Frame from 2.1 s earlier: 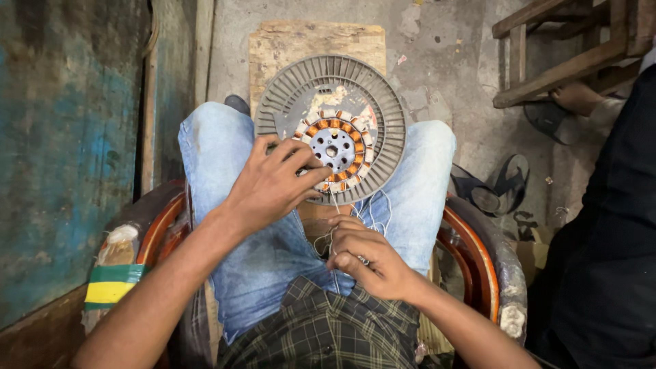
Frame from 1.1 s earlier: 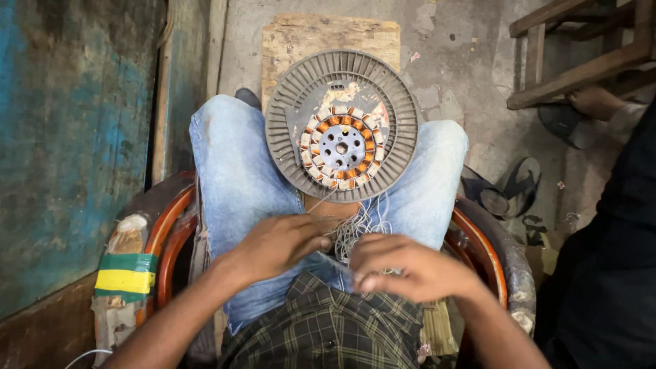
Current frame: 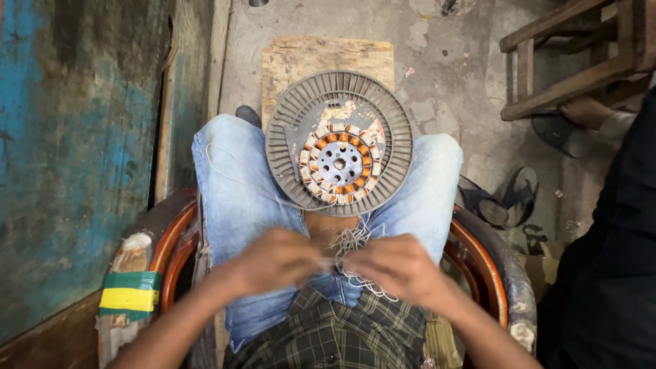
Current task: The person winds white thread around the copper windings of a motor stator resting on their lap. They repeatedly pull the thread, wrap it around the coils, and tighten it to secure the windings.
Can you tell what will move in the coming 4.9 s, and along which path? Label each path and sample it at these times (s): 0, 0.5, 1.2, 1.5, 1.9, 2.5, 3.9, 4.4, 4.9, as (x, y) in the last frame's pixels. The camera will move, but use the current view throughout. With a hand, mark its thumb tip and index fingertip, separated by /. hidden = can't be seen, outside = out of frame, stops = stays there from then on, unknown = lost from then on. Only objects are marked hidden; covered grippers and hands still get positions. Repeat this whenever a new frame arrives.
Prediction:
white thread: (352, 246) (348, 241) (356, 239) (363, 258) (347, 247) (350, 242) (359, 255) (349, 233) (360, 257)
left hand: (315, 264)/(327, 248) (324, 266)/(327, 228) (331, 294)/(338, 255) (171, 147)/(183, 151) (306, 270)/(318, 259) (324, 274)/(332, 260) (223, 191)/(246, 196) (337, 300)/(345, 257) (257, 206)/(228, 170)
right hand: (355, 264)/(352, 258) (350, 261)/(345, 254) (352, 281)/(345, 272) (434, 194)/(432, 187) (361, 270)/(355, 266) (351, 270)/(348, 258) (385, 220)/(391, 216) (346, 284)/(345, 276) (400, 222)/(393, 216)

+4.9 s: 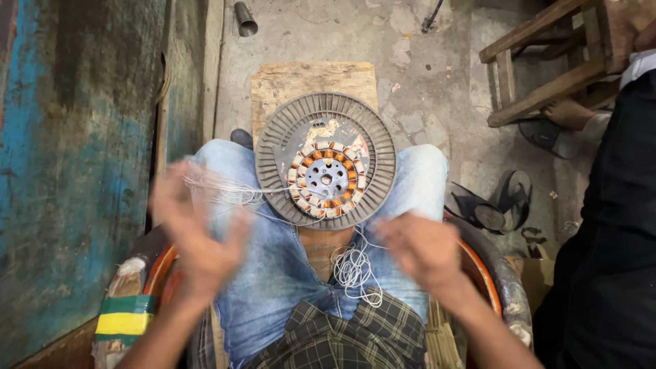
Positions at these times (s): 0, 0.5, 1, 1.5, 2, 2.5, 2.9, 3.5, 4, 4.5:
white thread: (351, 266) (288, 179) (306, 228) (224, 190) (238, 195) (224, 189) (224, 187) (220, 190) (213, 186) (220, 193)
left hand: (248, 222)/(218, 189) (150, 183)/(152, 174) (252, 226)/(260, 228) (315, 292)/(318, 279) (269, 241)/(233, 198) (168, 183)/(155, 170) (306, 268)/(310, 257) (319, 289)/(328, 276) (291, 250)/(273, 207) (157, 177)/(154, 169)
right hand: (387, 230)/(380, 224) (431, 189)/(431, 185) (370, 249)/(369, 240) (343, 293)/(340, 282) (363, 260)/(358, 250) (414, 206)/(412, 200) (348, 272)/(350, 260) (340, 282)/(339, 268) (364, 247)/(362, 239) (400, 216)/(399, 211)

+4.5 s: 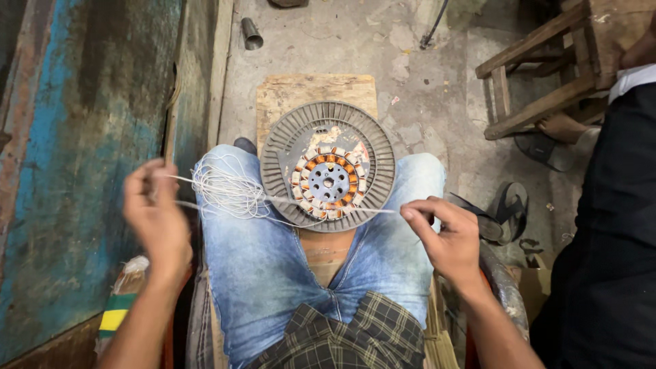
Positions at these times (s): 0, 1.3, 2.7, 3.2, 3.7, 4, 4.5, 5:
left hand: (172, 173)/(170, 166) (256, 220)/(269, 220) (322, 270)/(324, 252) (315, 260)/(317, 250) (313, 250)/(313, 244) (307, 241)/(304, 236) (306, 244)/(297, 245) (324, 214)/(317, 210)
right hand: (402, 218)/(401, 214) (377, 237)/(373, 229) (378, 285)/(366, 284) (353, 264)/(354, 238) (367, 243)/(366, 232) (358, 257)/(360, 250) (363, 248)/(371, 241) (367, 227)/(375, 225)

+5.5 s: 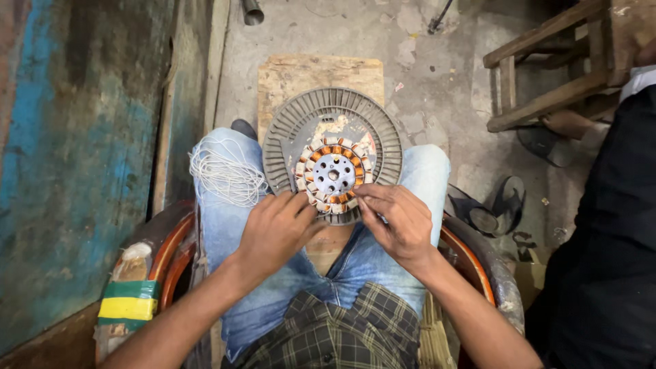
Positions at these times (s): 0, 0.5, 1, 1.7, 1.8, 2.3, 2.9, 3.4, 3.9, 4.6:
left hand: (321, 224)/(307, 215) (319, 222)/(307, 219) (316, 211)/(305, 207) (324, 215)/(326, 201) (322, 215)/(325, 201) (321, 216)/(325, 200) (321, 217)/(327, 202) (325, 217)/(328, 202) (325, 215)/(332, 206) (345, 285)/(346, 274)
right hand: (361, 198)/(370, 197) (363, 195)/(372, 195) (368, 179)/(375, 177) (375, 161)/(377, 161) (375, 161)/(377, 161) (376, 165)/(380, 165) (366, 168)/(370, 164) (348, 189)/(349, 181) (346, 189)/(347, 180) (310, 364)/(283, 353)

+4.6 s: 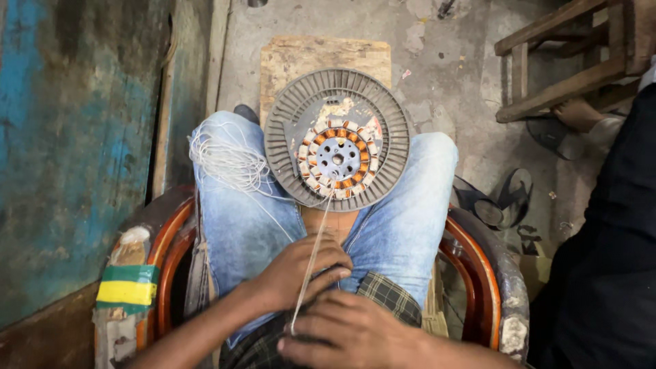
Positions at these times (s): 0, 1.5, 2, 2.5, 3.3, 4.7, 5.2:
left hand: (346, 275)/(347, 264) (341, 299)/(347, 297) (324, 339)/(358, 268) (340, 314)/(344, 317) (339, 296)/(347, 281) (340, 331)/(339, 332) (333, 262)/(346, 258)
right hand: (311, 354)/(283, 343) (348, 256)/(347, 255) (354, 342)/(348, 343) (348, 239)/(334, 233) (344, 271)/(337, 268) (347, 238)/(343, 231) outside/(358, 367)

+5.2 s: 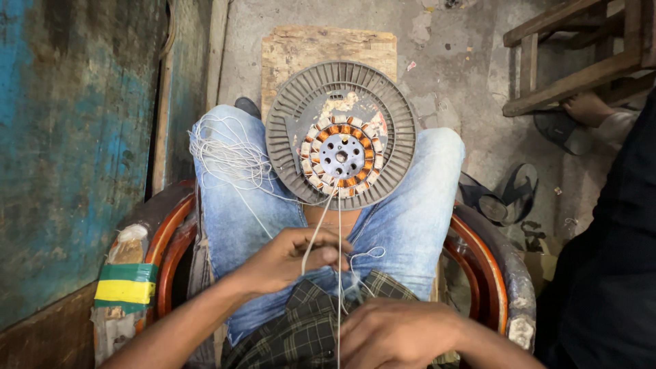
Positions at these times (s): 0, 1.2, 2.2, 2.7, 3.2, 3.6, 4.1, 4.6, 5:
left hand: (336, 261)/(349, 256) (339, 329)/(342, 327) (325, 225)/(335, 215) (318, 218)/(335, 210) (325, 231)/(342, 236) (333, 243)/(339, 247) (344, 270)/(345, 263) (341, 258)/(345, 260) (346, 285)/(344, 279)
right hand: outside/(360, 368) (343, 242)/(332, 235) (332, 309)/(333, 297) (333, 315)/(333, 304) (358, 363)/(367, 362) (614, 255)/(530, 187) (355, 233)/(348, 225) (341, 322)/(340, 304) (350, 243)/(337, 221)

